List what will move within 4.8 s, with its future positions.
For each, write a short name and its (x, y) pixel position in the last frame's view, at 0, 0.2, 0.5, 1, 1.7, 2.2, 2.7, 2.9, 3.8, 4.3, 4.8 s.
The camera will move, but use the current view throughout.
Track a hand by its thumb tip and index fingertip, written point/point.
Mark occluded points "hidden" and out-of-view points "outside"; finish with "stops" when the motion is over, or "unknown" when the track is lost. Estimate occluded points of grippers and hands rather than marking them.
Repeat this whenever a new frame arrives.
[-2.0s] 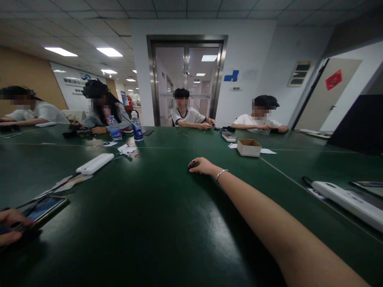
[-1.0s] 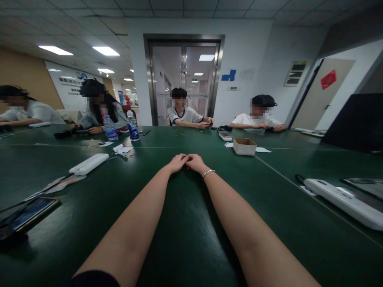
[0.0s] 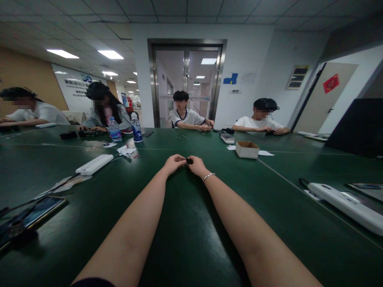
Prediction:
left hand: (187, 162)/(185, 160) (187, 162)/(186, 159) (186, 163)/(186, 160) (186, 162)/(184, 159) (185, 157)/(183, 163) (183, 156)/(180, 166) (183, 156)/(180, 166) (183, 155)/(181, 165) (185, 158)/(183, 162) (184, 157)/(181, 164) (183, 155)/(179, 166)

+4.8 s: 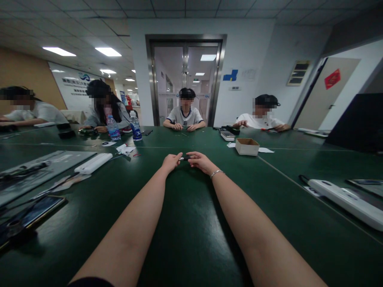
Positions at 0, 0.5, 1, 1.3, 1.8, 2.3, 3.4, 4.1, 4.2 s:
left hand: (182, 153)/(179, 164) (182, 153)/(179, 163) (186, 157)/(182, 157) stops
right hand: (188, 161)/(187, 154) (189, 161)/(187, 154) (189, 155)/(189, 157) (190, 155)/(189, 156) (188, 157)/(188, 157) (188, 157)/(188, 157) (188, 157)/(187, 157) (188, 154)/(187, 157) (189, 154)/(187, 157)

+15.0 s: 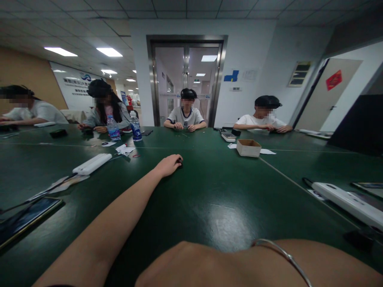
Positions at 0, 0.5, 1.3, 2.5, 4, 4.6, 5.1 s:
small black device: (180, 162) (184, 160) (190, 157) stops

